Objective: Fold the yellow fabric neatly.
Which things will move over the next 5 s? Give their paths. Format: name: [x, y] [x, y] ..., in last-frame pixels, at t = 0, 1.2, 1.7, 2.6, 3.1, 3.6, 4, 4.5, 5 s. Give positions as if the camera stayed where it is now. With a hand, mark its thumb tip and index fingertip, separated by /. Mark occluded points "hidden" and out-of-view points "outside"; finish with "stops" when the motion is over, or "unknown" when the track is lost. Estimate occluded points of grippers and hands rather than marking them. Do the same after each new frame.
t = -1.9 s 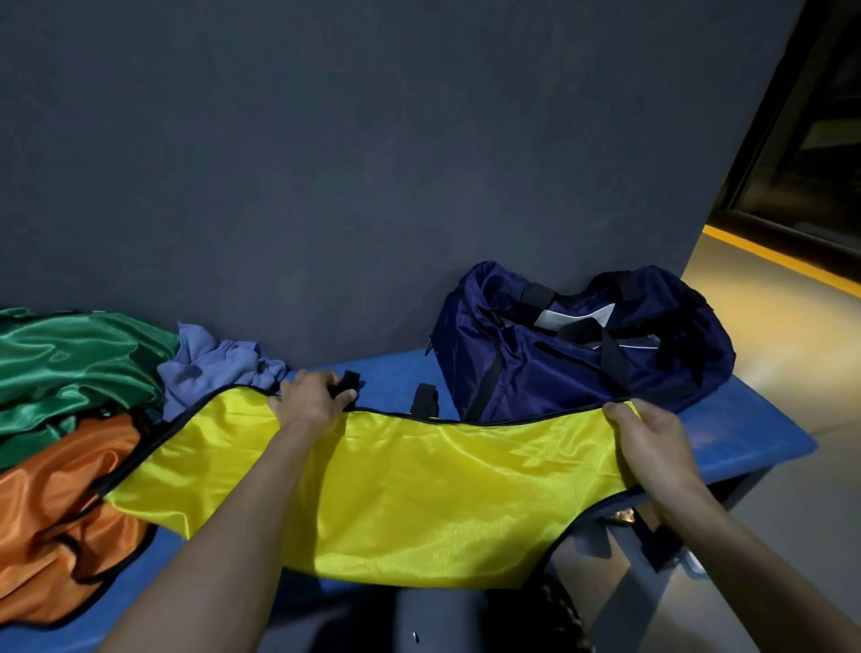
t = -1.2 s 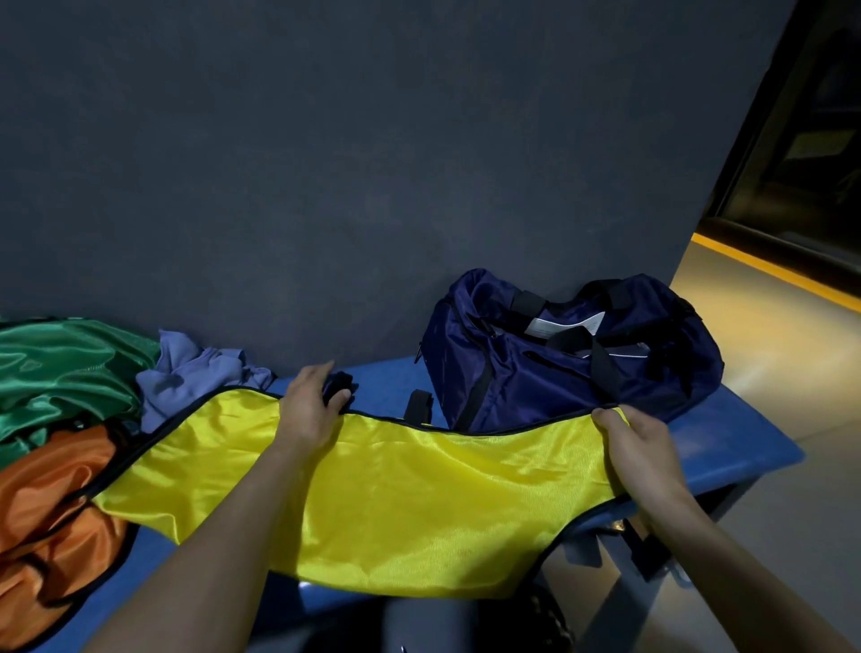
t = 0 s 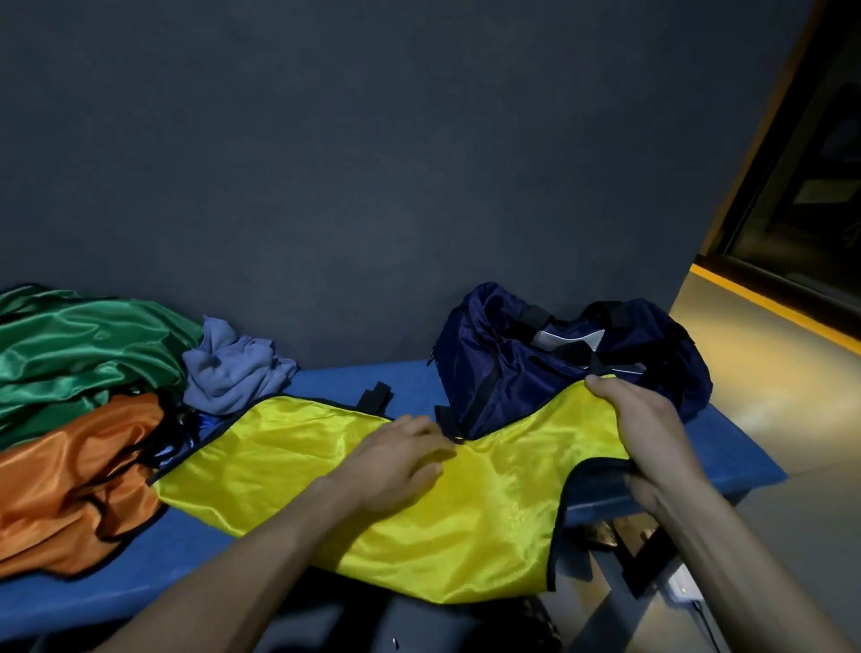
yellow satin bib with black trim: [437, 505] [334, 479] [331, 478] [331, 479] [328, 478] [341, 478] [361, 472] [376, 480] [358, 489]
left hand: [442, 458]/[458, 438] [256, 389]/[252, 412] [247, 396]/[238, 419] [248, 396]/[232, 396] [237, 392]/[231, 410] [339, 459]/[326, 416] [370, 472]/[345, 425] [379, 461]/[361, 410] [385, 458]/[378, 413]
right hand: [582, 380]/[579, 393] [384, 420]/[382, 417] [417, 412]/[415, 415] [427, 412]/[414, 417] [392, 406]/[407, 410] [403, 431]/[433, 450] [420, 407]/[429, 418] [414, 441]/[419, 445] [388, 419]/[384, 409]

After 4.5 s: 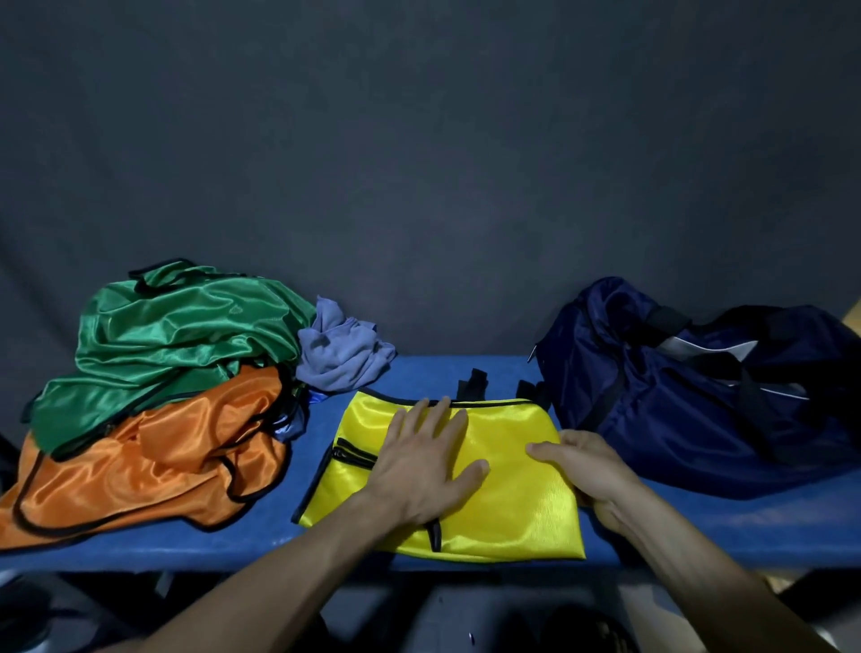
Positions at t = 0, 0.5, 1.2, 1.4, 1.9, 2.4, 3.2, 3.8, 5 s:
yellow satin bib with black trim: [478, 482] [460, 489] [375, 456] [382, 454] [384, 450] [435, 436] [427, 446] [432, 444] [439, 424]
left hand: [483, 463]/[463, 406] [490, 461]/[480, 410] [350, 400]/[354, 394] [342, 413]/[347, 397] [385, 548]/[384, 484] [417, 371]/[404, 400] [399, 384]/[389, 404] [401, 385]/[395, 399] [469, 488]/[473, 451]
right hand: [521, 447]/[523, 451] [498, 421]/[491, 409] [363, 508]/[370, 468] [386, 550]/[380, 492] [433, 525]/[398, 496] [466, 331]/[464, 320] [483, 465]/[500, 469] [489, 459]/[505, 445] [505, 490]/[497, 450]

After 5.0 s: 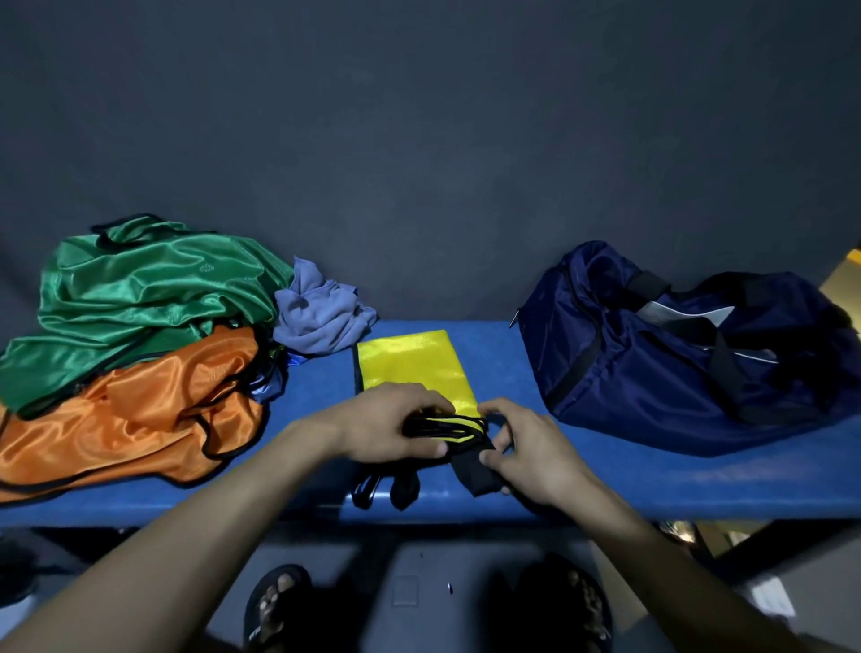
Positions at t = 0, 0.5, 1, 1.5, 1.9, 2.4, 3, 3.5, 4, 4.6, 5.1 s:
left hand: [444, 444]/[451, 410] [446, 430]/[453, 407] [456, 441]/[461, 401] [437, 444]/[430, 454] [447, 415]/[420, 437] [450, 415]/[444, 412] [450, 414]/[453, 416] [448, 414]/[448, 432] [384, 494]/[350, 465] [378, 473]/[392, 456] [409, 488]/[398, 480]
right hand: [481, 447]/[474, 409] [470, 488]/[463, 450] [480, 455]/[481, 455] [458, 411]/[457, 418] [467, 405]/[461, 404] [468, 409]/[476, 401] [464, 410]/[473, 416] [468, 408]/[463, 410] [445, 423]/[457, 428] [441, 452]/[429, 415] [441, 456]/[431, 422]

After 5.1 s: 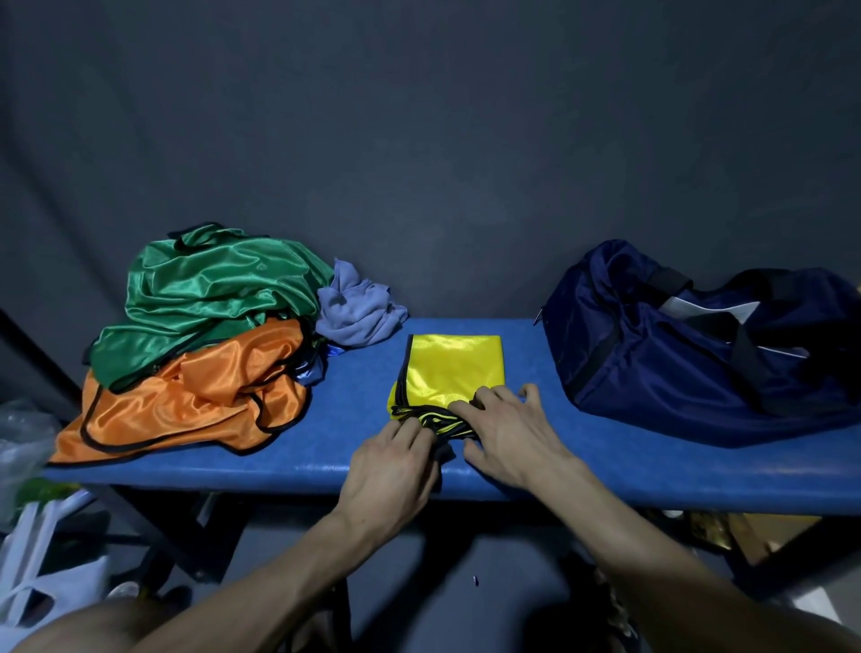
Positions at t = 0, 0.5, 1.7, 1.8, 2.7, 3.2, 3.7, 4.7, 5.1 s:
yellow satin bib with black trim: [451, 381] [444, 389] [447, 385] [450, 388] [455, 392] [457, 398] [451, 394] [454, 388] [460, 389]
left hand: [435, 464]/[425, 456] [411, 393]/[390, 410] [420, 399]/[421, 411] [420, 443]/[423, 411] [421, 364]/[397, 394] [422, 367]/[410, 400] [427, 364]/[409, 405] [408, 361]/[397, 393] [409, 362]/[398, 394]
right hand: [465, 437]/[456, 407] [485, 457]/[467, 419] [496, 436]/[479, 421] [491, 432]/[478, 417] [487, 361]/[483, 378] [433, 365]/[433, 365] [422, 359]/[424, 361] [473, 360]/[480, 366] [488, 367]/[489, 371]

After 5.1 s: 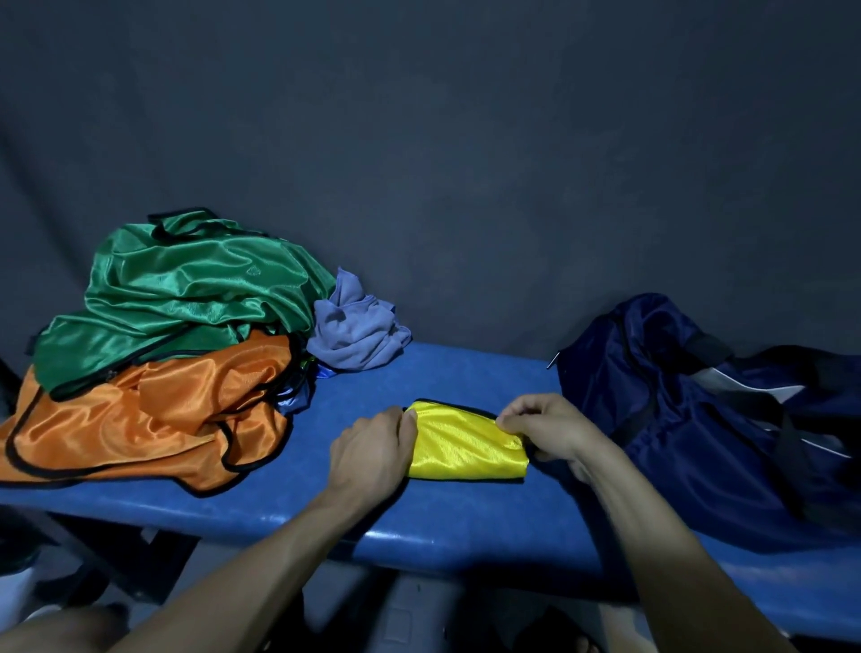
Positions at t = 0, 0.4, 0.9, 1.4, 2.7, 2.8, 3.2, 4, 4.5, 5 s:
yellow satin bib with black trim: [464, 443] [465, 437] [458, 443] [454, 440] [447, 442] [449, 443] [448, 439] [451, 443] [461, 439] [468, 427]
left hand: [410, 405]/[393, 440] [410, 408]/[390, 442] [411, 399]/[384, 421] [416, 387]/[397, 399] [407, 400]/[391, 427] [415, 394]/[396, 422] [401, 394]/[394, 422] [416, 388]/[395, 416] [416, 388]/[404, 408] [419, 381]/[411, 398]
right hand: [499, 420]/[499, 424] [497, 405]/[499, 403] [485, 403]/[481, 423] [480, 398]/[492, 422] [491, 392]/[496, 414] [490, 393]/[496, 414] [491, 392]/[499, 416] [488, 392]/[496, 416] [494, 395]/[516, 424] [487, 401]/[504, 406]

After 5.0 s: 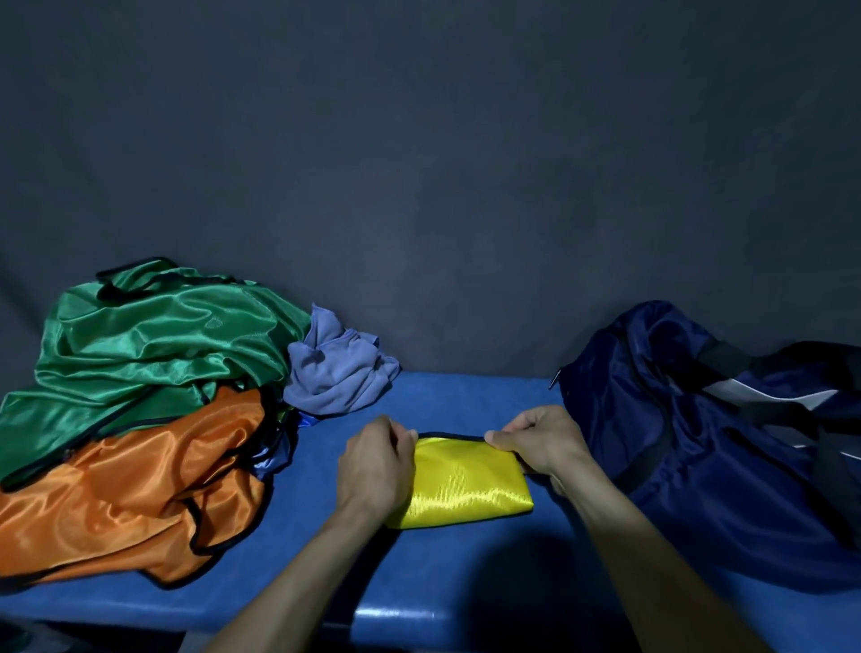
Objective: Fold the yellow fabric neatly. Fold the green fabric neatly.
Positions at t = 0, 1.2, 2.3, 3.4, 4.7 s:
yellow satin bib with black trim: [461, 481] [487, 385] [479, 386] [499, 375] [499, 375]
green satin bib with black trim: [155, 357] [155, 357] [155, 357] [151, 353] [445, 452]
left hand: [407, 424]/[400, 444] [464, 361]/[462, 366] [465, 378]/[463, 361] [174, 491]/[178, 422] [260, 355]/[269, 321]
right hand: [484, 438]/[503, 441] [511, 353]/[519, 362] [491, 380]/[501, 366] [214, 320]/[204, 315] [539, 409]/[559, 376]

